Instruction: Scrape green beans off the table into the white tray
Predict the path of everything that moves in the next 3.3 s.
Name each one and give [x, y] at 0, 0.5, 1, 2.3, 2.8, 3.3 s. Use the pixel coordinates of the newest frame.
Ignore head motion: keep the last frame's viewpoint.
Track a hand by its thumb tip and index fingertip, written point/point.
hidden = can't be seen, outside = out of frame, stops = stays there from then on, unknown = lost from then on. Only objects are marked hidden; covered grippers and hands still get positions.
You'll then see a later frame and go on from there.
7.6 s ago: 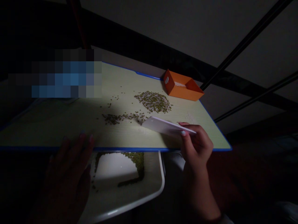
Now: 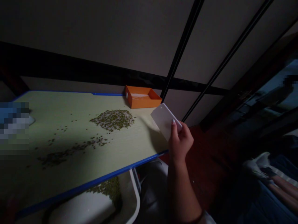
white plastic scraper: [165, 121] [135, 129] [121, 133] [88, 209] [127, 159] [113, 181]
small scatter of green mung beans: [95, 142] [95, 142] [94, 146] [75, 159] [89, 154] [79, 161]
right hand: [174, 122]/[171, 123] [149, 123]/[150, 129] [131, 125]/[136, 130] outside [141, 161]/[138, 162] [125, 190]/[120, 192]

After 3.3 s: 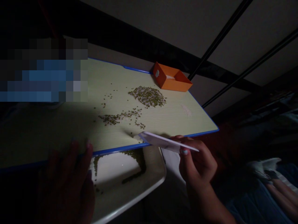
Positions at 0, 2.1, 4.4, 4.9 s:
white plastic scraper: [167, 142] [151, 152] [170, 132] [170, 134]
right hand: [179, 151]/[177, 151] [170, 172]/[163, 167] [187, 141]/[182, 139] [185, 141]/[182, 139]

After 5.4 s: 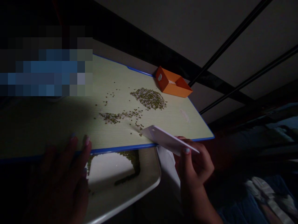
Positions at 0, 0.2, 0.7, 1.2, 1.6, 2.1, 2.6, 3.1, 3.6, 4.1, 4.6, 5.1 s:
white plastic scraper: [169, 140] [165, 139] [153, 126] [146, 133] [181, 129] [167, 131] [170, 129] [169, 130] [167, 129] [169, 130] [168, 130] [166, 127]
small scatter of green mung beans: [137, 123] [136, 122] [128, 119] [133, 120] [137, 120] stops
right hand: [182, 150]/[179, 147] [179, 149]/[175, 147] [170, 124]/[168, 130] [162, 123]/[164, 132] [200, 132]/[196, 138] [183, 132]/[181, 138] [186, 130]/[183, 135] [186, 130]/[183, 136] [184, 130]/[182, 134] [187, 130]/[183, 136] [185, 130]/[183, 136] [182, 128]/[181, 132]

